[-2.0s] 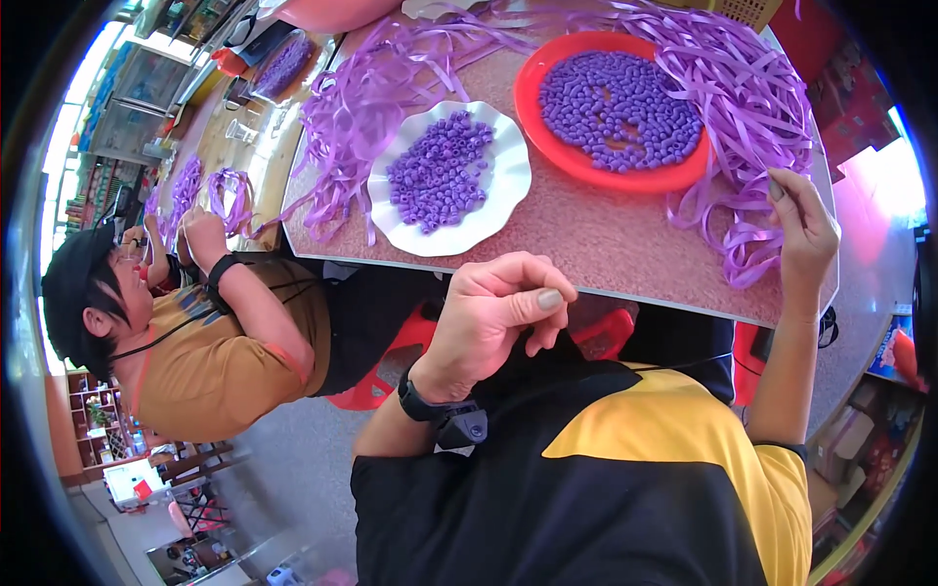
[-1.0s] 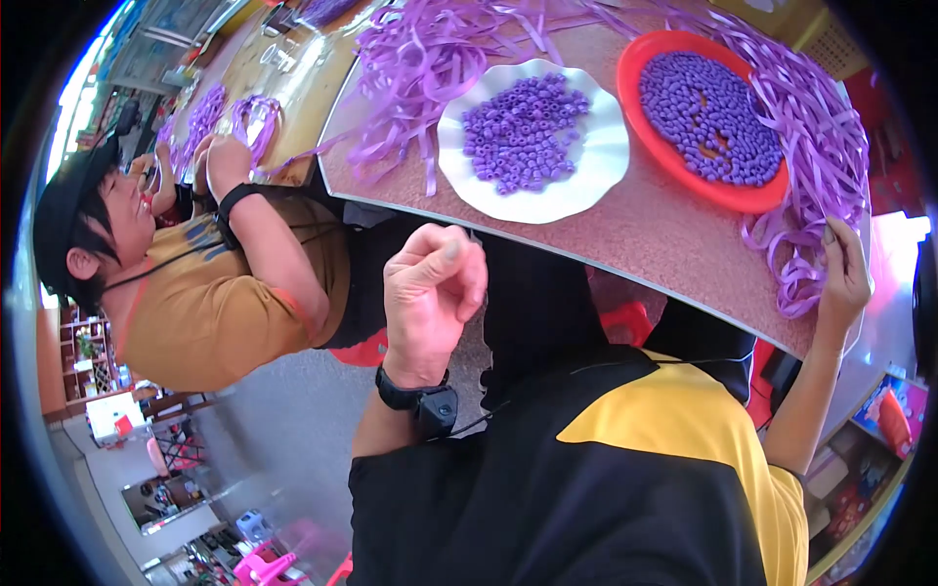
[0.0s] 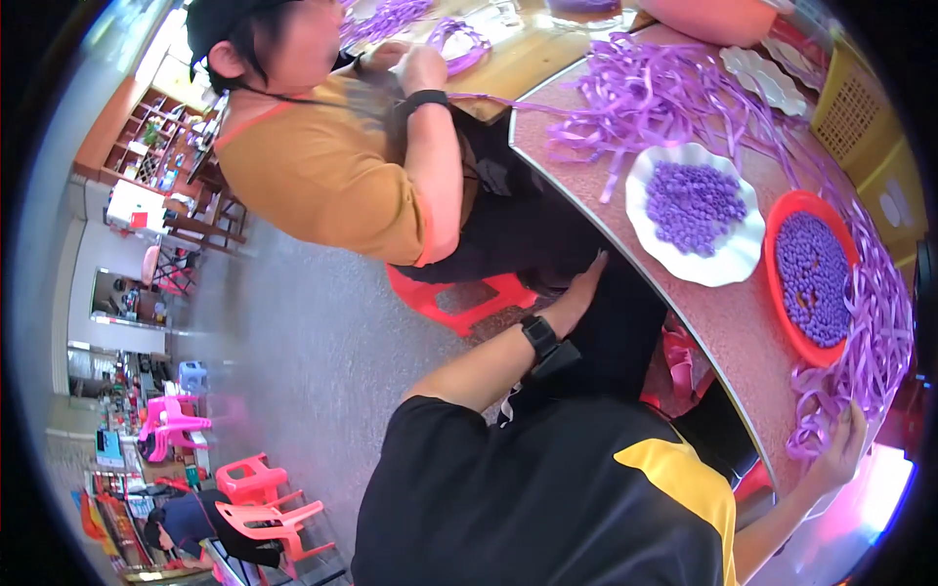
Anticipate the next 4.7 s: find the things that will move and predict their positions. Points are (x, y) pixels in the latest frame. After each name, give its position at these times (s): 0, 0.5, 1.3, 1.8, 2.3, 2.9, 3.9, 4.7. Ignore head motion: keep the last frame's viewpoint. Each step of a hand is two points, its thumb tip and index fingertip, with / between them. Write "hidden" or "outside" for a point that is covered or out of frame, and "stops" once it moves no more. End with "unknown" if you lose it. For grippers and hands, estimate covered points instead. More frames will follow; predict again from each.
thin metal needle: hidden hidden hidden (833, 377) (825, 367) (819, 354) (808, 343) (807, 340)
left hand: (598, 253)/(608, 263) (614, 273)/(618, 277) (621, 274)/(619, 252) (615, 221)/(614, 208) (634, 274)/(629, 243) (641, 254)/(646, 230) (708, 221)/(712, 217) (709, 223)/(716, 221)
right hand: (847, 416)/(853, 401) (840, 420)/(847, 408) (837, 417)/(843, 404) (838, 399)/(842, 390) (829, 385)/(834, 375) (831, 385)/(832, 374) (823, 368)/(827, 359) (823, 365)/(826, 356)

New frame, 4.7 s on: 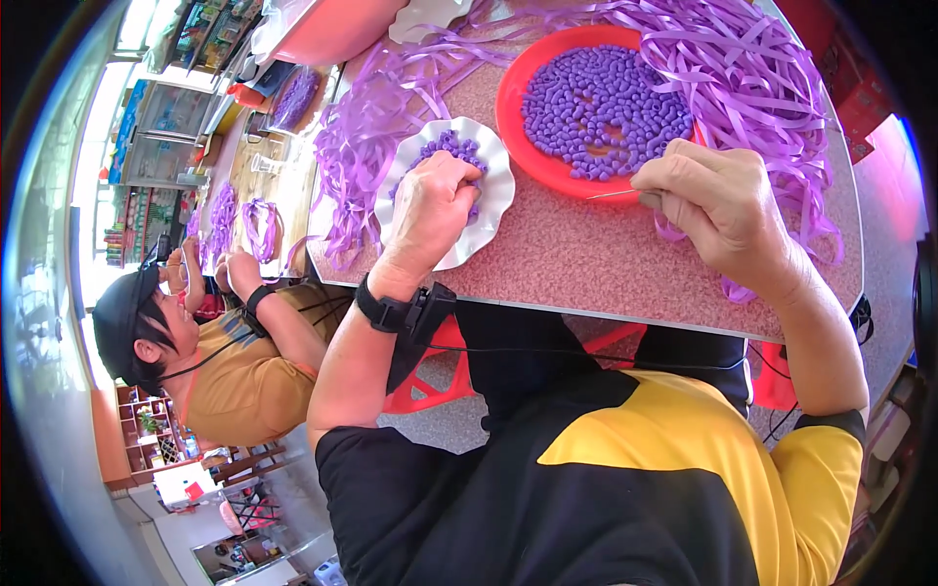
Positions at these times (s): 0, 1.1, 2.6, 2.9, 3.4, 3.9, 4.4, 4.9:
thin metal needle: (613, 193) (612, 196) (602, 199) (601, 212) (626, 177) (625, 177) (616, 175) (646, 192)
small purple bead: hidden hidden (572, 198) (589, 215) (605, 207) (624, 198) (645, 188) (662, 202)
left hand: (471, 190)/(476, 181) (460, 190)/(461, 178) (572, 209)/(564, 189) (590, 221)/(579, 200) (467, 185)/(464, 178) (570, 216)/(570, 185) (469, 189)/(457, 182) (476, 178)/(472, 178)
right hand: (668, 188)/(650, 181) (667, 188)/(649, 181) (659, 200)/(633, 188) (651, 209)/(625, 200) (646, 193)/(620, 169) (646, 194)/(618, 164) (662, 198)/(631, 171) (677, 205)/(659, 186)

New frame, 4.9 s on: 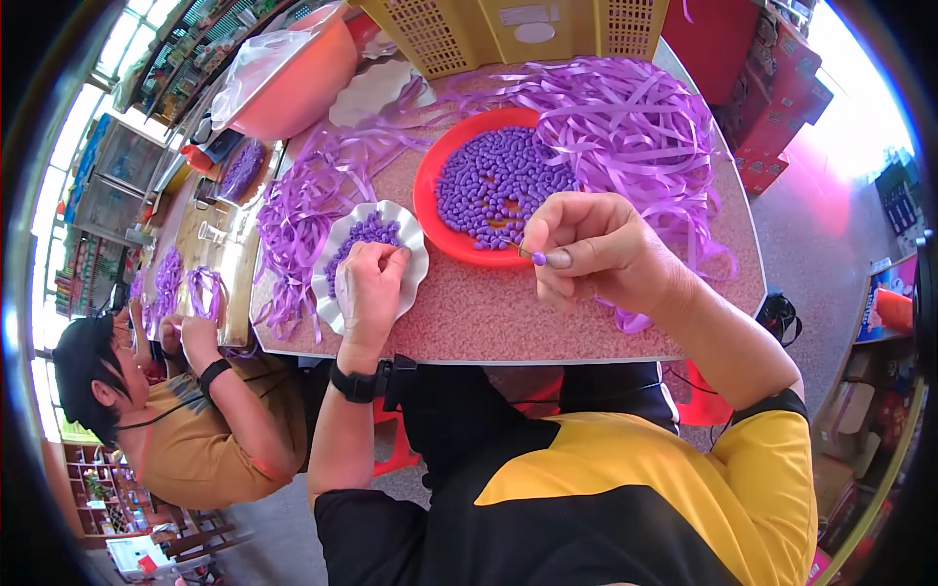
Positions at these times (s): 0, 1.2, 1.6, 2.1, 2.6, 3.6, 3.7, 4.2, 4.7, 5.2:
thin metal needle: (526, 252) (515, 238) (497, 263) (495, 270) (508, 268) hidden hidden hidden hidden (510, 331)
purple satin ribbon: hidden hidden hidden hidden hidden (517, 253) (525, 245) (489, 211) (503, 284) (472, 289)
small purple bead: hidden hidden (475, 273) (475, 275) (496, 270) hidden hidden hidden hidden hidden
left hand: (399, 254)/(395, 254) (394, 258)/(394, 254) (469, 280)/(469, 271) (471, 282)/(468, 273) (492, 277)/(485, 258) (476, 290)/(499, 292) (478, 289)/(502, 292) (320, 325)/(342, 333) (346, 328)/(358, 318) (350, 347)/(351, 358)
right hand: (552, 258)/(536, 246) (537, 248)/(524, 238) (542, 257)/(522, 248) (548, 264)/(523, 256) (538, 266)/(522, 258) (536, 218)/(524, 225) (539, 194)/(526, 199) (643, 117)/(637, 114) (646, 167)/(636, 162) (548, 322)/(525, 318)

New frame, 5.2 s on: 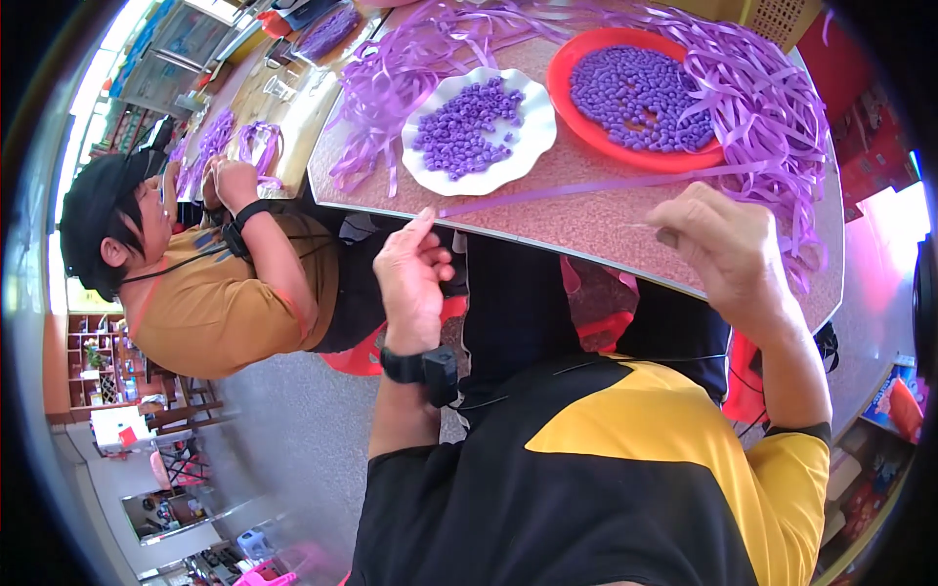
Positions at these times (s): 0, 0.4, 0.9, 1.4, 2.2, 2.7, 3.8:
thin metal needle: (640, 226) (591, 253) (613, 244) (571, 236) (514, 227) (504, 260) (516, 226)
purple satin ribbon: (579, 188) (595, 185) (596, 186) (582, 187) (503, 204) (498, 246) (508, 255)
left hand: (427, 212)/(423, 226) (448, 216)/(448, 228) (431, 213)/(441, 229) (422, 222)/(432, 226) (451, 229)/(459, 236) (467, 235)/(485, 240) (490, 291)/(495, 295)
right hand: (680, 230)/(663, 215) (630, 262)/(620, 250) (635, 264)/(628, 247) (660, 247)/(643, 236) (549, 228)/(539, 219) (539, 257)/(528, 247) (549, 232)/(539, 226)

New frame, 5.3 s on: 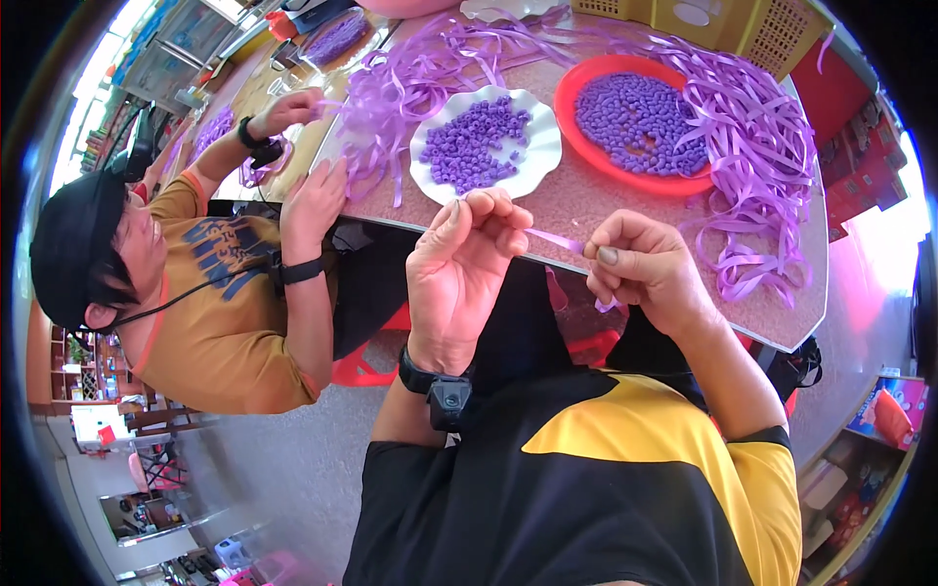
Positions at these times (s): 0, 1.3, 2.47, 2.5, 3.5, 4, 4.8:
thin metal needle: hidden (665, 201) (663, 212) (666, 208) (659, 226) (642, 201) (636, 207)
purple satin ribbon: (557, 240) (661, 304) (659, 306) (659, 305) (659, 299) (654, 303) (644, 305)
small purple bead: hidden hidden hidden hidden hidden (678, 204) (656, 209)
small purple bead: hidden hidden hidden hidden hidden (667, 203) (644, 208)
left hand: (449, 202)/(482, 200) (634, 203)/(640, 202) (633, 227)/(634, 214) (631, 227)/(633, 215) (642, 234)/(645, 210) (614, 202)/(610, 199) (644, 228)/(640, 202)
right hand: (604, 248)/(600, 248) (695, 211)/(692, 199) (683, 217)/(682, 228) (686, 214)/(685, 227) (682, 233)/(688, 247) (697, 214)/(696, 191) (689, 217)/(681, 209)

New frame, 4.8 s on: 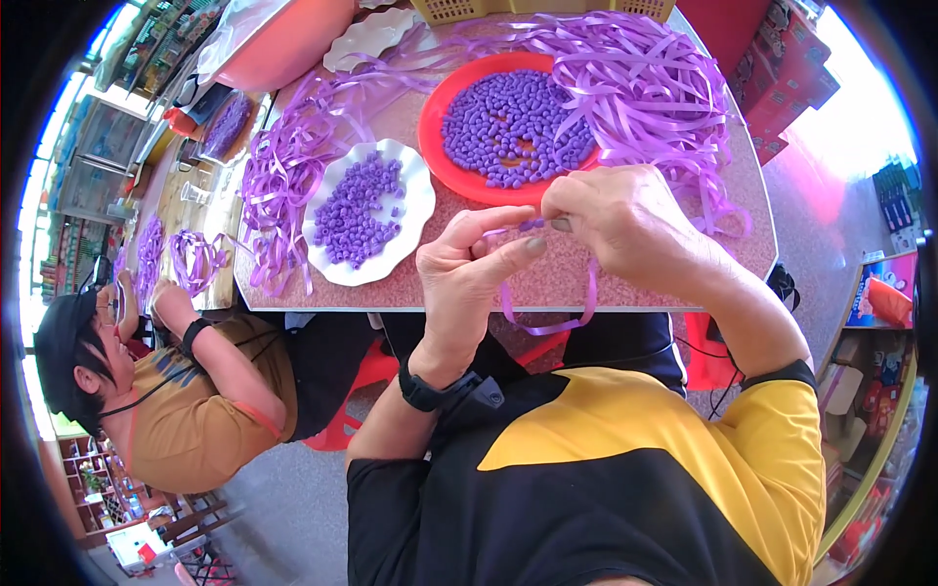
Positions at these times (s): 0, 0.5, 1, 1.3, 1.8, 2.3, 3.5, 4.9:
thin metal needle: (516, 229) (548, 223) hidden hidden hidden (626, 167) (558, 148) (561, 168)
purple satin ribbon: (548, 330) (554, 328) (534, 205) (555, 186) (300, 115) (448, 92) stops
left hand: (533, 245)/(522, 219) (555, 241)/(540, 222) (482, 244)/(478, 246) (493, 203)/(495, 205) (229, 40)/(194, 37) (513, 167)/(506, 163) (522, 144)/(537, 138) (385, 238)/(387, 229)
right hand: (578, 217)/(566, 213) (596, 222)/(579, 215) (731, 155)/(713, 139) (745, 183)/(727, 167) (692, 152)/(675, 149) (646, 185)/(640, 180) (582, 155)/(574, 155) (589, 171)/(570, 163)

